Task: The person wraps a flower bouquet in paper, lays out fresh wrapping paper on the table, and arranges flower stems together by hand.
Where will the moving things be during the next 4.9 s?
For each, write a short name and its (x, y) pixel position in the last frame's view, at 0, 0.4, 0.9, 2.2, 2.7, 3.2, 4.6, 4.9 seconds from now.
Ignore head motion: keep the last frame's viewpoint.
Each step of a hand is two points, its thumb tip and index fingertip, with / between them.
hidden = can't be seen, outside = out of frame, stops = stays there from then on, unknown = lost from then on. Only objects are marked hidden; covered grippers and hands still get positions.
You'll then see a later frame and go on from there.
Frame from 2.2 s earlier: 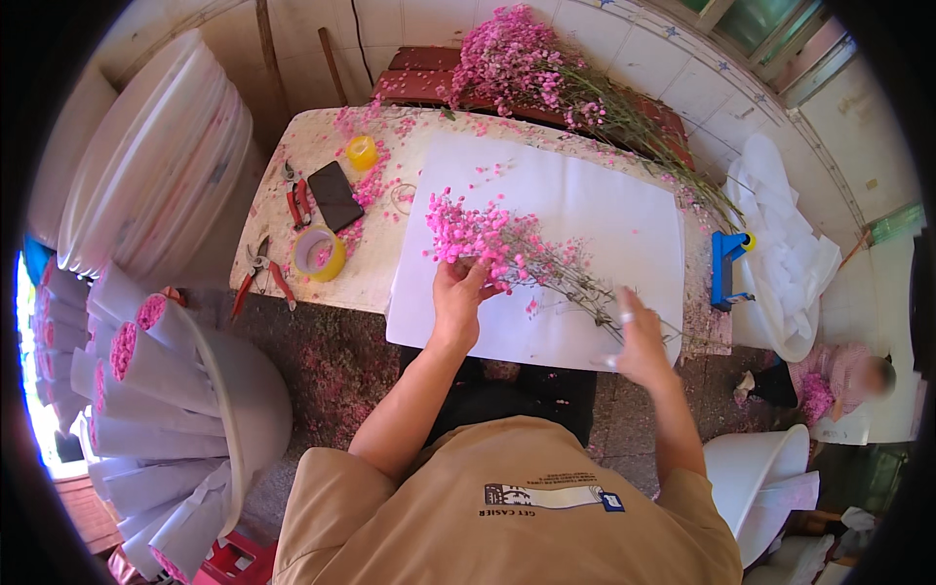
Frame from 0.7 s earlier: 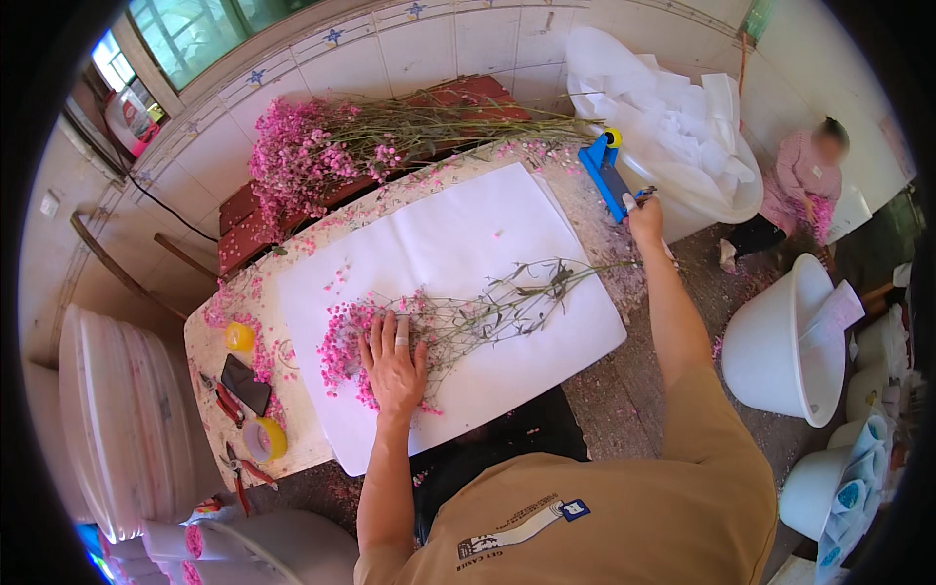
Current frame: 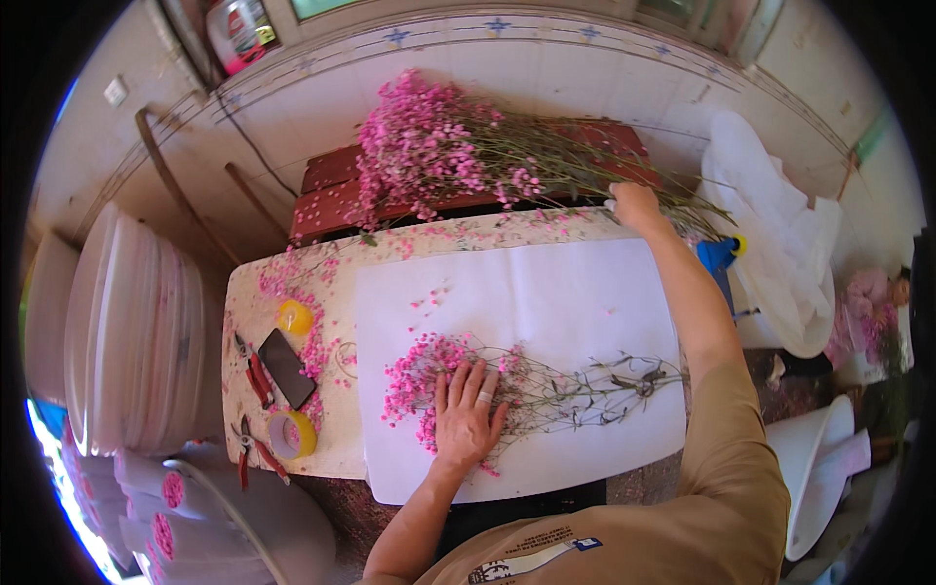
pink baby's breath sprig with small blooms: (500, 389) (495, 389) (486, 394) (485, 424) stops
pink baby's breath sprig with large blooms: (519, 183) (486, 118) (460, 115) hidden (605, 395) (641, 442) (587, 430) (574, 443)
left hand: (507, 405)/(495, 371) (509, 404)/(498, 372) (503, 402)/(490, 373) (553, 305)/(538, 225) (578, 416)/(581, 356) (613, 427)/(614, 387) (546, 511)/(554, 509) (562, 481)/(563, 466)
right hand: (615, 205)/(620, 200) (614, 105)/(622, 98) (608, 78)/(630, 89) unknown

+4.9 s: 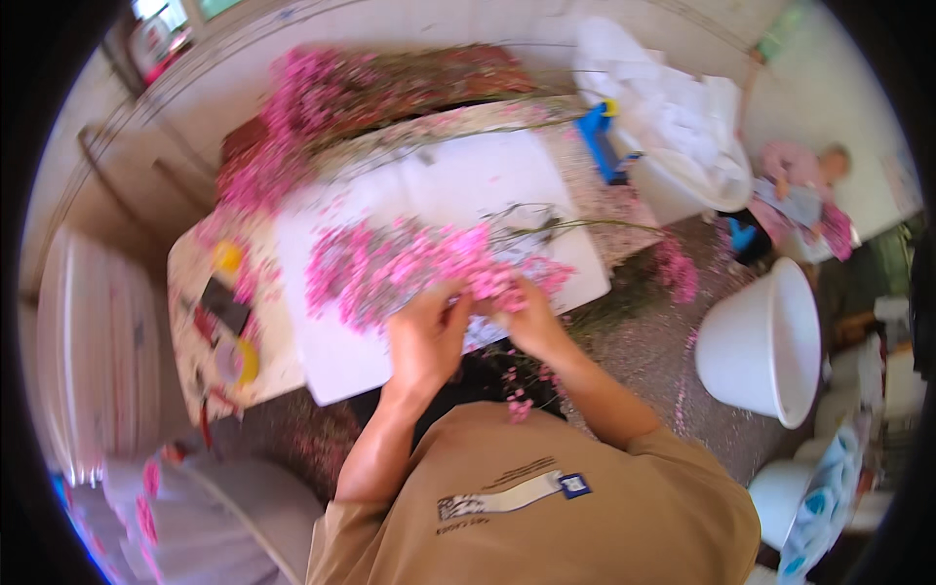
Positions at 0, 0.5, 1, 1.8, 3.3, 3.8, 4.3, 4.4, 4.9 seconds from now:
pink baby's breath sprig with large blooms: (483, 278) (483, 281) (474, 286) (470, 297) (464, 305) (480, 303) (470, 304) stops
left hand: (473, 301)/(471, 287) (394, 314)/(402, 312) (467, 314)/(462, 297) (477, 326)/(469, 310) (469, 333)/(460, 327) (430, 421)/(428, 411) (454, 335)/(451, 321) (437, 333)/(435, 325) (443, 334)/(451, 324)
right hand: (486, 314)/(493, 279) (509, 287)/(511, 286) (499, 303)/(499, 297) (483, 310)/(479, 300) (490, 311)/(489, 307) (496, 319)/(498, 311) (489, 321)/(486, 321) (488, 323)/(491, 322) (485, 333)/(481, 328)

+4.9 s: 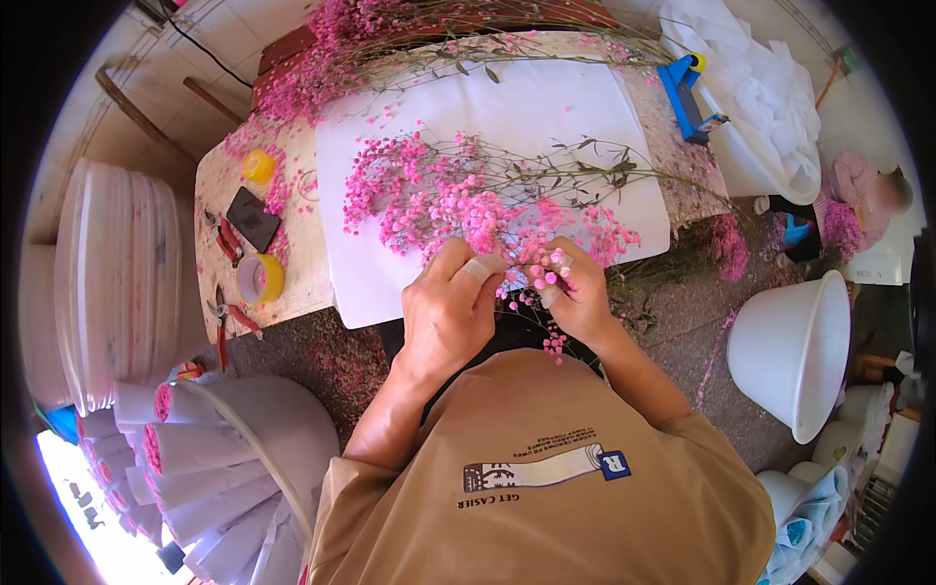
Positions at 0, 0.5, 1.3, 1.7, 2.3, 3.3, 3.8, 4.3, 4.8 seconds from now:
pink baby's breath sprig with large blooms: (526, 243) (528, 243) (524, 241) (525, 240) (515, 251) (580, 248) (572, 247) stops
left hand: (491, 268)/(502, 259) (489, 266)/(483, 251) (517, 293)/(522, 283) (538, 312)/(532, 265) (396, 310)/(410, 318) (566, 273)/(568, 259) (555, 245)/(557, 240) (558, 271)/(558, 268) (554, 270)/(552, 266)
right hand: (537, 273)/(534, 266) (535, 284)/(536, 266) (525, 287)/(526, 267) (524, 287)/(525, 270) (514, 284)/(520, 263) (608, 262)/(596, 248) (593, 255)/(583, 247) (583, 256)/(578, 259) (576, 261)/(572, 267)

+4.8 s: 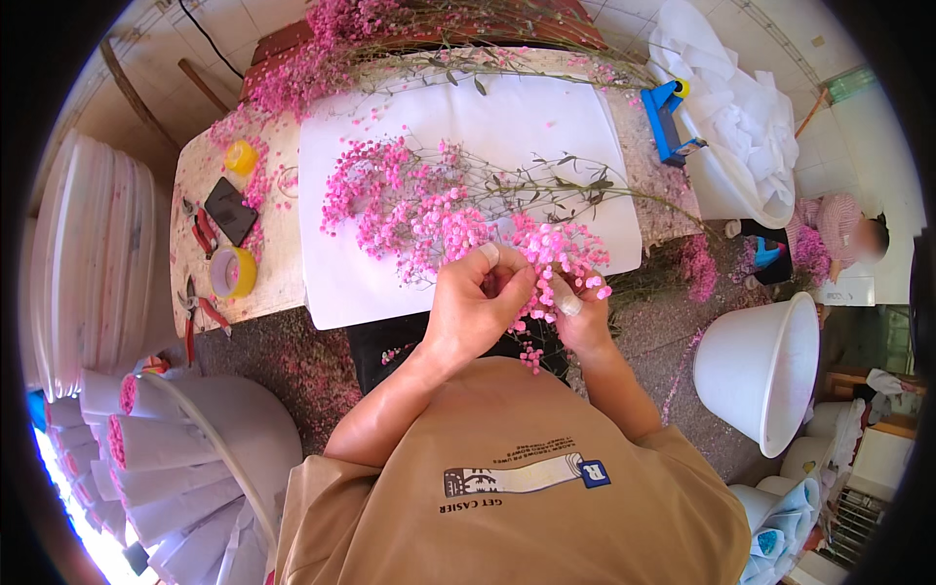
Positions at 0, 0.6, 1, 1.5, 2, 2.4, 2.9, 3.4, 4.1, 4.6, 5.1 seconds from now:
pink baby's breath sprig with small blooms: (430, 189) (430, 189) (430, 189) (430, 189) (430, 189) (430, 189) (430, 189) (430, 189) (430, 189) (450, 215) (419, 170)
pink baby's breath sprig with large blooms: (541, 257) (528, 285) (515, 285) (514, 274) (509, 263) (509, 262) (487, 270) (500, 262) (493, 271) (591, 264) (572, 223)
left hand: (529, 278)/(526, 275) (507, 267)/(512, 258) (456, 263)/(469, 263) (429, 255)/(438, 254) (486, 288)/(490, 271) (492, 298)/(497, 287) (439, 292)/(433, 294) (459, 243)/(450, 233) (396, 284)/(394, 291) (487, 297)/(499, 258) (514, 342)/(482, 243)
right hand: (550, 271)/(545, 277) (528, 303)/(527, 303) (522, 309)/(520, 304) (522, 291)/(522, 295) (516, 290)/(514, 291) (517, 293)/(513, 291) (494, 300)/(492, 286) (524, 275)/(517, 269) (525, 294)/(526, 257) (626, 297)/(634, 268) (563, 297)/(591, 235)

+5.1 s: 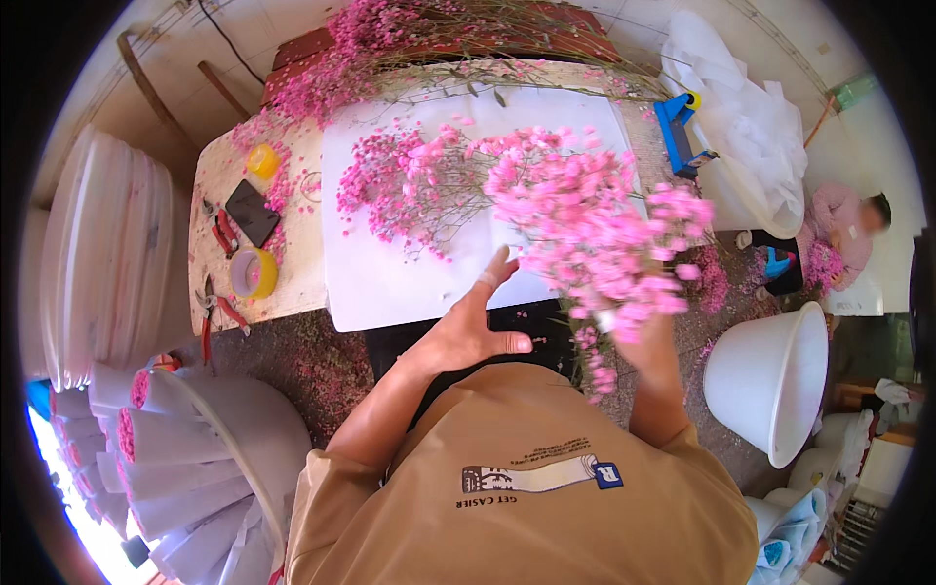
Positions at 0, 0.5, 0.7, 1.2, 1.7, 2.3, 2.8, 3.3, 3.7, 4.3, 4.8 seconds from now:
pink baby's breath sprig with large blooms: (592, 234) (494, 258) (508, 266) (496, 260) (488, 274) (485, 276) (489, 272) (486, 268) (480, 269) (473, 264) (474, 262)
left hand: (534, 346)/(506, 251) (491, 295)/(480, 249) (479, 290)/(495, 251) (467, 276)/(471, 251) (441, 298)/(439, 286) (439, 294)/(426, 280) (426, 291)/(423, 285) (425, 290)/(424, 288) (410, 296)/(415, 278) (426, 305)/(419, 287) (430, 290)/(428, 284)
right hand: (582, 305)/(610, 246) (637, 300)/(646, 244) (568, 356)/(568, 293) (570, 318)/(565, 290) (558, 335)/(554, 316) (554, 340)/(548, 317) (565, 341)/(573, 283) (451, 293)/(455, 285) (450, 298)/(450, 293) stops

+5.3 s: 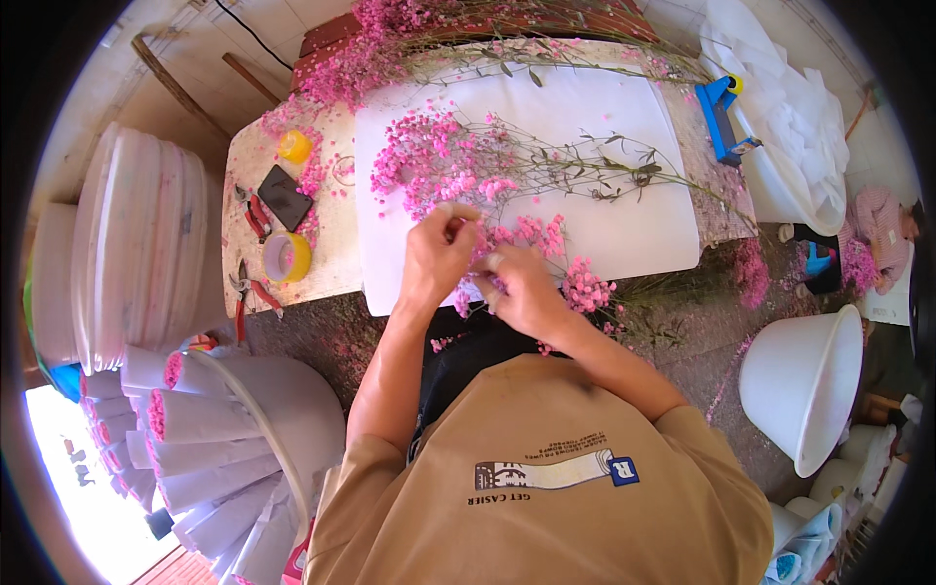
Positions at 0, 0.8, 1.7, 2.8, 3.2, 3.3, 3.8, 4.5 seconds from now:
pink baby's breath sprig with large blooms: (512, 252) (513, 260) (504, 252) (513, 261) (515, 272) (536, 271) (687, 238) (501, 175)
left hand: (471, 226)/(475, 218) (515, 301)/(507, 291) (375, 314)/(381, 317) (436, 342)/(431, 344) (506, 334)/(499, 323) (509, 340)/(506, 327) (558, 270)/(576, 197) (376, 243)/(359, 202)
right hand: (481, 283)/(483, 271) (551, 306)/(548, 294) (529, 271)/(529, 267) (584, 325)/(611, 247) (584, 316)/(585, 285) (604, 316)/(600, 294) (776, 257)/(770, 223) (559, 175)/(544, 152)

